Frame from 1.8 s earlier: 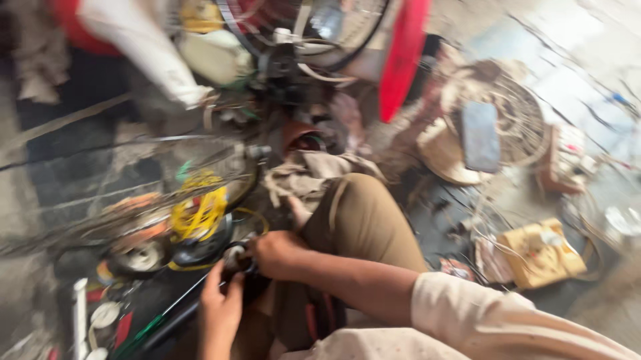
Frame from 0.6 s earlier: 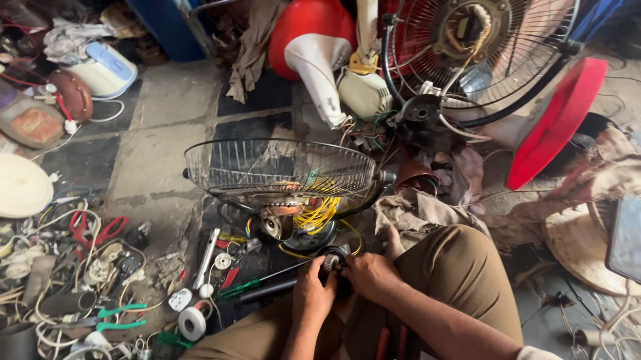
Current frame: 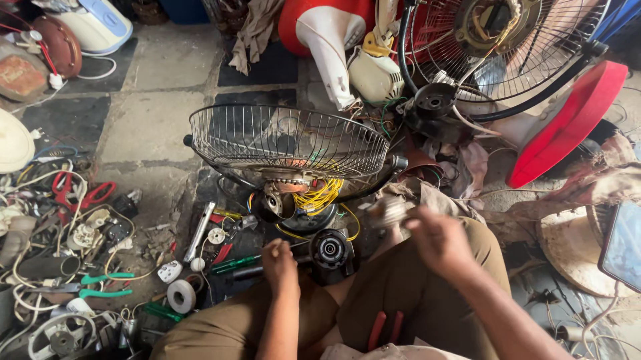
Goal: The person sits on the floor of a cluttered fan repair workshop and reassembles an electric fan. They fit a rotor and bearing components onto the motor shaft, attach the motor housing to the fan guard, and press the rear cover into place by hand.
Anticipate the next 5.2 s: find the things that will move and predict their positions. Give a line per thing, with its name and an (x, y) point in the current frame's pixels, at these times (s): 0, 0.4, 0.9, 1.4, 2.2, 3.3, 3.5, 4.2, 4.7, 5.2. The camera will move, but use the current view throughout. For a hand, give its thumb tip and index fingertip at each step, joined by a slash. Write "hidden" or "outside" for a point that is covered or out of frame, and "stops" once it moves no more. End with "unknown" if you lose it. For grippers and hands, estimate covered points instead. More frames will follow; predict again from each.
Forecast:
table fan with wire guard and yellow wires: (287, 163) (287, 163) (287, 163) (287, 163) (287, 163) (287, 163) (287, 163) (282, 170) (282, 181) (288, 179)
metal rotor with shaft: (392, 209) (431, 173) (442, 196) (431, 190) stops
black rear motor cover: (274, 204) (274, 204) (274, 204) (274, 204) (274, 204) (274, 204) (274, 204) (279, 210) (269, 206) (253, 193)
long thin bolt: hidden hidden hidden hidden (367, 273) (348, 281) (373, 263) hidden hidden hidden
left hand: (285, 230)/(279, 226) (322, 243)/(308, 228) (334, 241)/(321, 229) (343, 236)/(338, 223) (345, 289)/(348, 279) (331, 285)/(324, 278) (261, 238)/(269, 235) (232, 204)/(255, 199) (233, 196)/(244, 194) (246, 195)/(234, 185)
right hand: (413, 222)/(410, 221) (439, 172)/(438, 193) (466, 186)/(466, 186) (522, 287)/(538, 291) (382, 254)/(386, 269) (356, 261)/(350, 265) (377, 246)/(368, 249) (351, 166)/(357, 154) (334, 214)/(353, 214) (348, 236)/(355, 235)

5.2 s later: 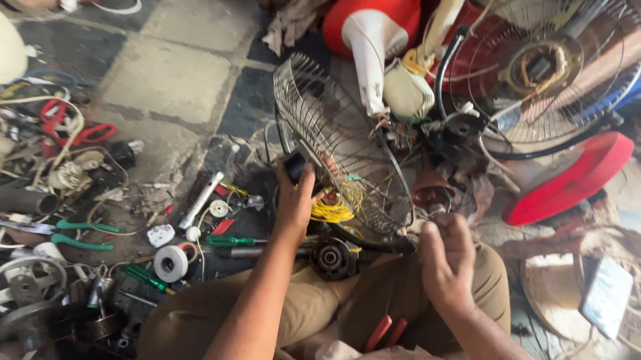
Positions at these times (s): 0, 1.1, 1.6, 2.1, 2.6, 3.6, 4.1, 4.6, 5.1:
table fan with wire guard and yellow wires: (340, 165) (344, 165) (344, 165) (344, 165) (344, 165) (344, 165) (330, 159) (320, 163) (325, 153)
black motor housing with blue label: (332, 258) (329, 280) (326, 285) (302, 293) (304, 286) (408, 262) (380, 172) (318, 170) (315, 169)
long thin bolt: hidden hidden (382, 284) (384, 280) (387, 288) (400, 177) (404, 142) hidden hidden
left hand: (307, 168)/(283, 157) (322, 236)/(316, 232) (341, 267)/(352, 251) (328, 273)/(351, 261) (326, 267)/(348, 256) (345, 240)/(353, 225) (291, 152)/(300, 144) (299, 173)/(296, 161) (300, 145)/(305, 139)
right hand: (421, 231)/(423, 231) (362, 270)/(366, 267) (404, 292)/(391, 294) (385, 284)/(386, 278) (379, 297)/(381, 288) (503, 235)/(476, 234) (439, 123)/(432, 134) (354, 102)/(357, 119) (347, 99)/(354, 115)

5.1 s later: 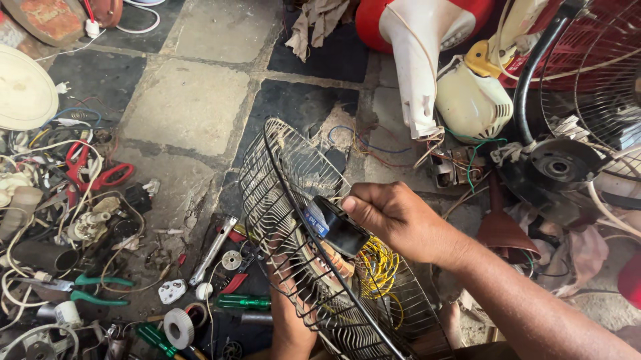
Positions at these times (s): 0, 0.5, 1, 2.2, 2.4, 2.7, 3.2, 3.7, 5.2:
table fan with wire guard and yellow wires: (325, 255) (321, 252) (333, 249) (326, 284) (336, 277) (363, 250) (455, 299) (453, 296) (452, 289)
black motor housing with blue label: (335, 226) (317, 225) (323, 222) (294, 281) hidden hidden hidden hidden hidden
black rear motor cover: hidden hidden hidden (223, 321) (234, 319) (255, 311) (355, 355) (347, 345) (334, 343)
left hand: (283, 258)/(299, 232) (274, 257)/(284, 229) (269, 258)/(283, 230) (264, 306)/(244, 259) (274, 331)/(245, 258) (324, 336)/(254, 251) outside/(339, 283) outside/(338, 270) outside/(328, 273)
right hand: (346, 203)/(362, 219) (334, 215)/(336, 201) (343, 241)/(324, 214) (282, 268)/(282, 243) (293, 272)/(295, 238) (349, 235)/(358, 217) (463, 289)/(439, 274) (443, 262)/(419, 256) (446, 254)/(439, 243)

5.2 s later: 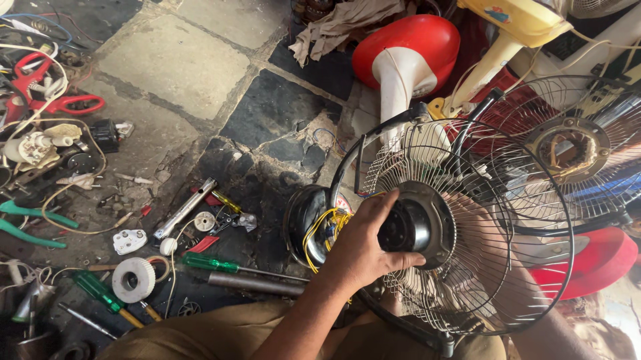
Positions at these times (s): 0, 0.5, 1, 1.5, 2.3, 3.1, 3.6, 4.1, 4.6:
table fan with wire guard and yellow wires: (449, 226) (450, 226) (448, 227) (452, 225) (449, 227) (441, 217) (430, 217) (450, 238) (464, 241)
black rear motor cover: (405, 226) (405, 227) (404, 227) (395, 223) (391, 223) (398, 209) (400, 203) (418, 217) (422, 232)
left hand: (421, 267)/(394, 188) (429, 261)/(387, 189) (421, 262)/(391, 188) (405, 249)/(386, 189) (394, 247)/(384, 190) (401, 228)/(385, 177) (409, 221)/(391, 175) (431, 243)/(404, 190) (438, 261)/(414, 195)
right hand: (449, 202)/(440, 199) (451, 199)/(447, 195) (461, 204)/(452, 195) (450, 199)/(440, 199) (443, 218)/(444, 205) (440, 214)/(423, 202) (443, 202)/(422, 200) (449, 223)/(451, 212) (472, 232)/(467, 222)

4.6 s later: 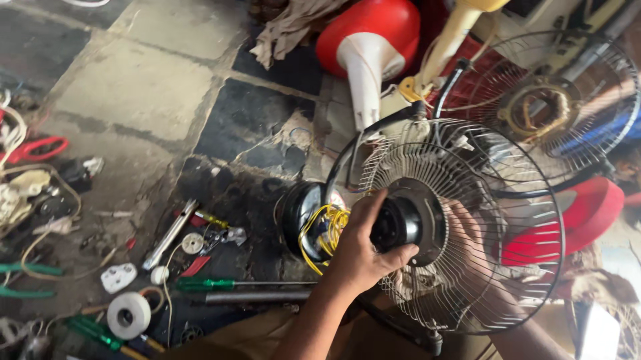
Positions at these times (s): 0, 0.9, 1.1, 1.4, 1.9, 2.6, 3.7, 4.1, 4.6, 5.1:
table fan with wire guard and yellow wires: (441, 224) (433, 222) (435, 219) (438, 219) (452, 222) (451, 230) (423, 216) (450, 208) (482, 214) (448, 205)
black motor housing with blue label: hidden hidden hidden hidden hidden hidden hidden (435, 207) (402, 195) (402, 195)
black rear motor cover: (396, 224) (396, 222) (394, 221) (386, 223) (379, 225) (367, 233) (357, 226) (364, 233) (385, 205) (385, 205)
left hand: (415, 250)/(382, 188) (404, 259)/(372, 188) (407, 253)/(371, 187) (410, 260)/(374, 188) (424, 247)/(391, 187) (425, 253)/(390, 195) (389, 241)/(374, 185) (415, 241)/(462, 151) (412, 241)/(480, 164) (416, 275)/(440, 177)
right hand: (451, 212)/(445, 202) (440, 212)/(429, 205) (443, 210)/(432, 198) (438, 212)/(427, 204) (454, 210)/(435, 204) (441, 209)/(437, 206) (409, 190)/(400, 204) (433, 183)/(400, 189) (546, 240)/(537, 244) (544, 185)/(536, 207)

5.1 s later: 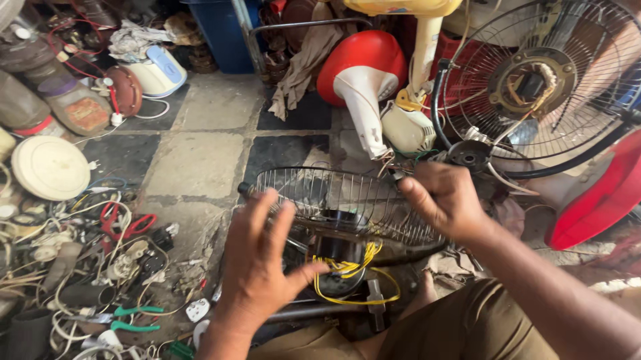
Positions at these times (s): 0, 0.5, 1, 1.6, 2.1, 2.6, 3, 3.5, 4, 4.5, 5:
table fan with wire guard and yellow wires: (343, 212) (323, 196) (366, 198) (363, 197) stops
black motor housing with blue label: (340, 221) (340, 221) (340, 221) (364, 201) (362, 200) (363, 199) stops
left hand: (320, 265)/(282, 202) (263, 188)/(252, 191) (327, 220)/(318, 236) (347, 204)/(350, 195) (343, 221)/(350, 207) (337, 225)/(348, 207) (344, 222)/(353, 204) (343, 217)/(355, 201) (339, 224)/(351, 204) stops
right hand: (404, 182)/(420, 198) (361, 134)/(373, 138) (461, 193)/(461, 194) (410, 235)/(404, 230) (400, 232)/(398, 233) (397, 233)/(396, 231) (399, 232)/(397, 229) (396, 233)/(396, 228) (399, 231)/(395, 229) (401, 232)/(401, 232) (401, 232)/(408, 238)

